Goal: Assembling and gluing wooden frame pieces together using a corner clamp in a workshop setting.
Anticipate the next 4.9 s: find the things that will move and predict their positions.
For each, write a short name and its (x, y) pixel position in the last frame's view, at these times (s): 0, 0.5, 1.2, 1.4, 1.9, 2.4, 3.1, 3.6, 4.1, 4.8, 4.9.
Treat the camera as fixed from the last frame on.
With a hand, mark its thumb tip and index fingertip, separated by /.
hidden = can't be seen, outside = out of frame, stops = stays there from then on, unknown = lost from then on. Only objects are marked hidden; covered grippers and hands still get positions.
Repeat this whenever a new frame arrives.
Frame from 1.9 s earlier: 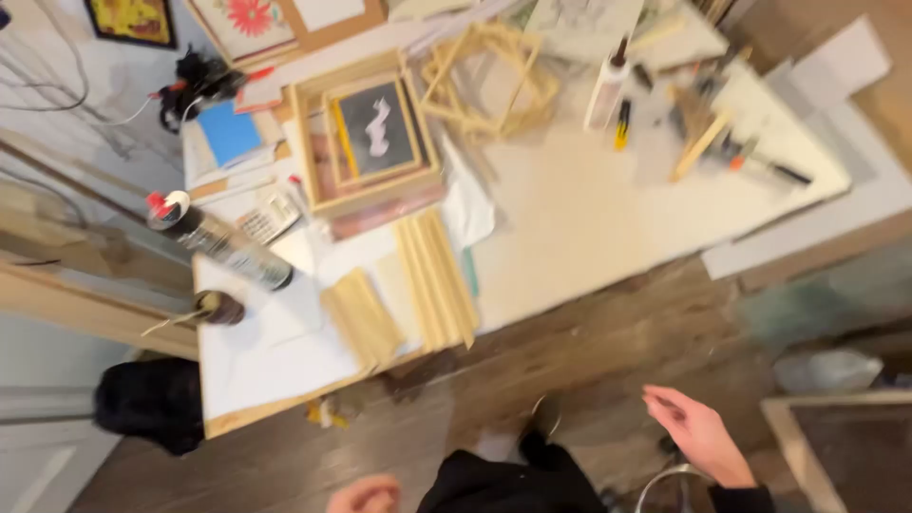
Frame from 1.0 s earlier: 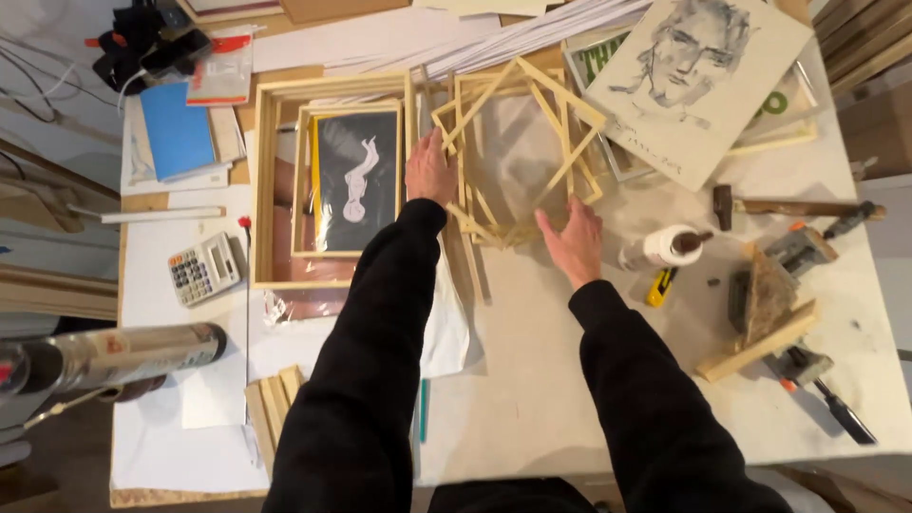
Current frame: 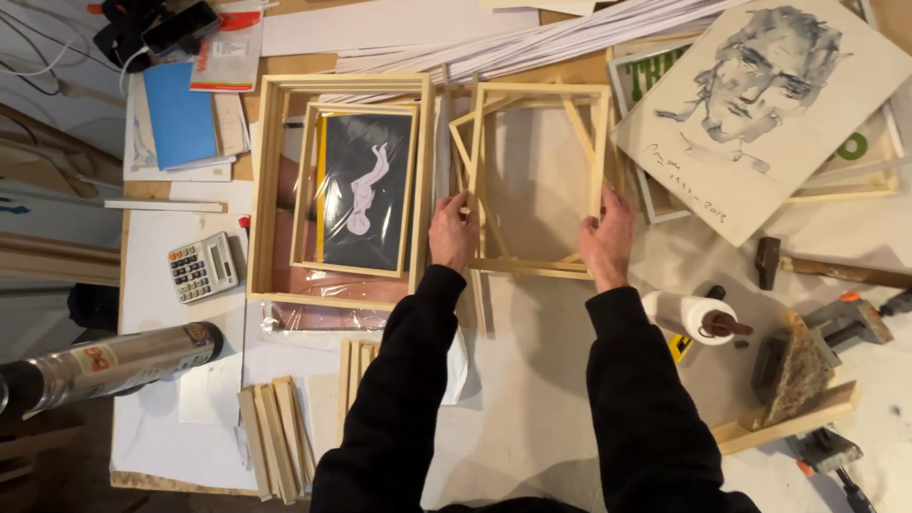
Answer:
stack of wooden frames: (536, 178) (546, 172) (537, 171) (534, 170) (544, 179) (544, 182) (521, 237) (590, 493) (562, 469) (562, 481) (568, 454)
left hand: (472, 210)/(465, 191) (490, 213)/(483, 192) (508, 230)/(490, 217) (511, 227)/(494, 209) (493, 212)/(481, 198) (494, 204)/(477, 201) (443, 281)/(439, 254) (476, 476)/(479, 416) (491, 477)/(475, 423) (476, 472)/(479, 424) (470, 468)/(478, 414)
right hand: (592, 220)/(600, 180) (600, 203)/(617, 172) (599, 179)/(617, 148) (592, 184)/(608, 168) (586, 216)/(604, 195) (582, 214)/(593, 211) (592, 299)/(606, 268) (614, 488)/(617, 449) outside/(593, 478) (617, 501)/(618, 452) (627, 477)/(616, 449)

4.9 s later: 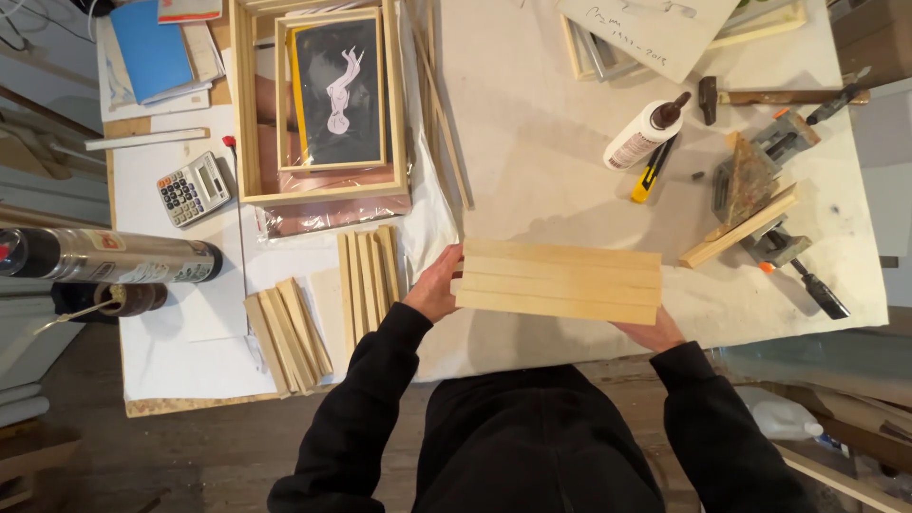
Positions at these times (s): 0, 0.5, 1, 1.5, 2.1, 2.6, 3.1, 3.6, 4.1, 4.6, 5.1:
stack of wooden frames: (560, 282) (563, 290) (572, 252) (485, 350) (550, 276) (553, 268) (544, 272) stops
single wooden frame: (332, 88) (332, 88) (332, 88) (332, 88) (332, 88) (332, 88) (332, 88) (336, 96) (326, 74) (541, 252) (552, 266)
left hand: (473, 294)/(473, 242) (486, 296)/(472, 253) (486, 339)/(464, 283) (460, 441)/(431, 392) (496, 301)/(498, 297) (499, 303)/(494, 297) (481, 292)/(471, 278) (338, 167)/(342, 168) (345, 212)/(337, 194) (443, 324)/(459, 288) (487, 303)/(481, 282)
right hand: (617, 310)/(604, 285) (588, 301)/(593, 263) (602, 318)/(596, 278) (556, 354)/(535, 328) (605, 299)/(601, 299) (605, 295)/(602, 298) (619, 303)/(623, 304) (644, 336)/(641, 329) (559, 254)/(547, 242) (605, 280)/(615, 245) (605, 289)/(616, 262)

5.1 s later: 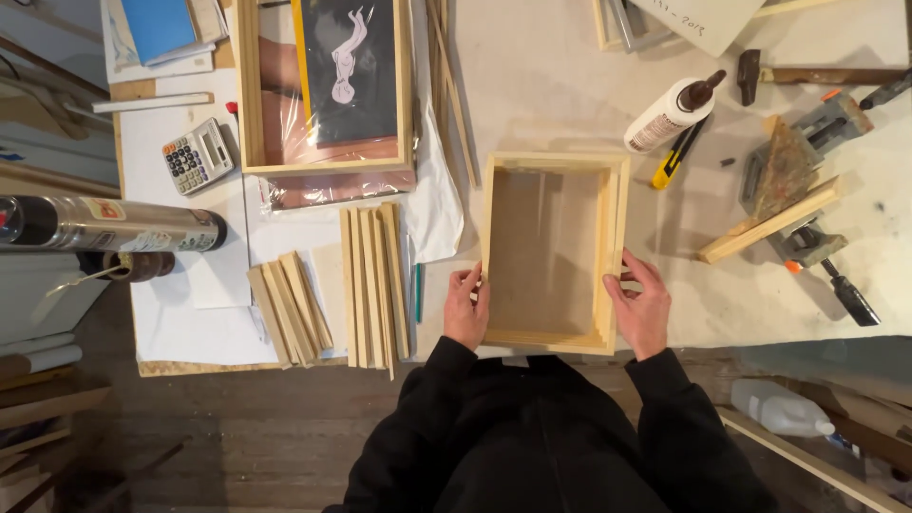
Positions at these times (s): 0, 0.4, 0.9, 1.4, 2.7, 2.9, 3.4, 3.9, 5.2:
stack of wooden frames: (550, 256) (549, 258) (552, 254) (558, 253) (584, 267) (581, 274) (551, 278) (573, 275) (548, 272)
single wooden frame: (554, 251) (551, 252) (554, 250) (560, 252) (585, 316) (581, 325) (552, 327) (573, 321) (551, 269)
left hand: (485, 285)/(481, 263) (480, 277)/(476, 261) (490, 281)/(481, 259) (492, 265)/(478, 252) (488, 300)/(465, 224) (503, 301)/(470, 230) (479, 283)/(470, 235) (489, 284)/(475, 238) (480, 279)/(487, 275)
right hand: (608, 278)/(623, 250) (620, 273)/(625, 255) (610, 279)/(619, 253) (629, 265)/(620, 250) (642, 303)/(637, 280) (634, 298)/(629, 268) (644, 272)/(623, 244) (613, 305)/(615, 271) (603, 288)/(598, 284)

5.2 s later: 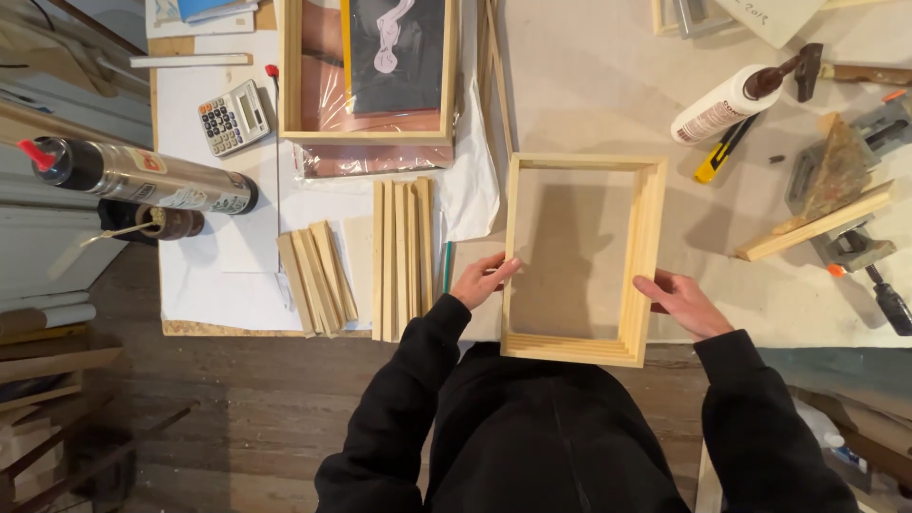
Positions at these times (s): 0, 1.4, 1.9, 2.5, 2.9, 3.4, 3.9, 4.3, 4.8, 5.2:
stack of wooden frames: (581, 261) (573, 262) (559, 271) (564, 259) (567, 259) (571, 282) (267, 492) outside outside outside
single wooden frame: (584, 258) (552, 137) (388, 35) (375, 52) (375, 52) (375, 52) (375, 52) hidden hidden hidden
left hand: (514, 263)/(519, 259) (525, 274)/(513, 258) (522, 295)/(507, 268) (521, 296)/(507, 271) (504, 287)/(496, 266) (495, 339)/(486, 295) outside outside outside outside
right hand: (639, 280)/(631, 277) (603, 207)/(620, 208) (430, 46)/(439, 44) (522, 129)/(533, 113) (611, 284)/(616, 274) (622, 325)/(616, 291) (332, 498)/(287, 443) outside outside outside

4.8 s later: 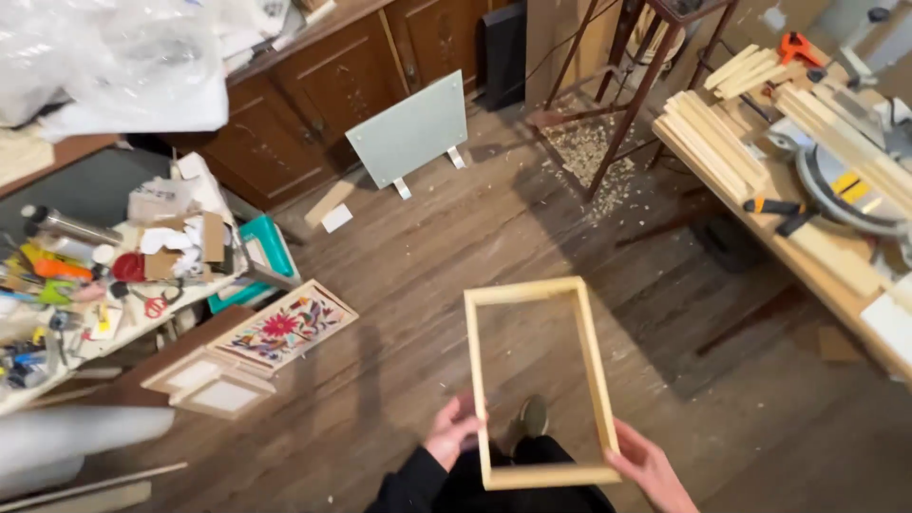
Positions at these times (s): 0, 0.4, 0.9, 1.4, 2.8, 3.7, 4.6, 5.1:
stack of wooden frames: (540, 382) (507, 127) outside outside outside outside outside outside
left hand: (479, 420)/(478, 392) (468, 179)/(462, 169) outside outside outside outside outside outside
right hand: (608, 450)/(607, 415) (581, 154)/(575, 146) outside outside outside outside outside outside

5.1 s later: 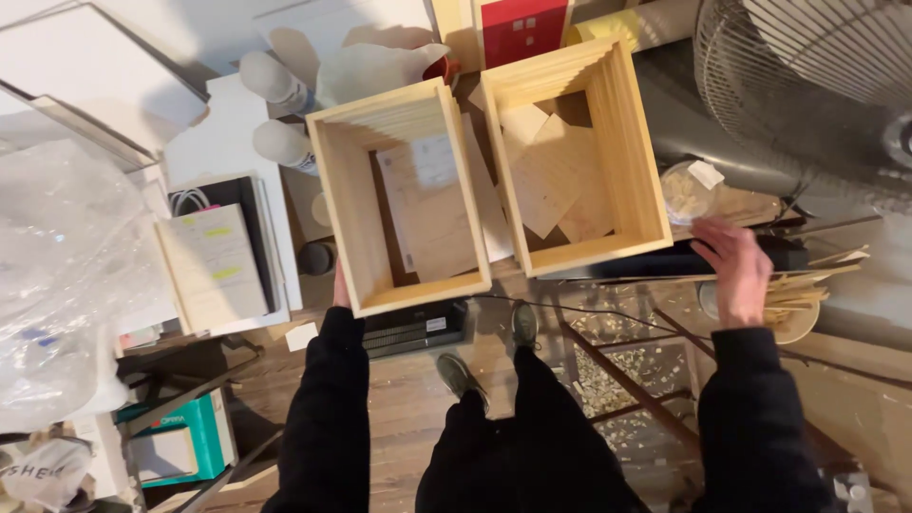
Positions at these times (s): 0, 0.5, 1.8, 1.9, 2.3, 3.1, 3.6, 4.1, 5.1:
tall stack of wooden frames: (409, 204) (409, 208) (430, 200) (433, 201) (452, 193) (465, 181) (461, 163) (466, 166) (479, 183)
left hand: (343, 249)/(366, 240) (333, 247)/(352, 239) (366, 283)/(382, 271) (373, 301)/(389, 289) (381, 285)/(396, 277) (412, 289)/(420, 285) (407, 242)/(409, 234) (406, 246)/(406, 237) (391, 232)/(397, 224)
right hand: (745, 228)/(713, 220) (633, 162)/(636, 142) (678, 156)/(639, 168) (708, 184)/(669, 181) (562, 330)/(556, 324) (415, 312)/(407, 309) (400, 241)/(402, 244) (405, 232)/(404, 236) (437, 231)/(434, 232)

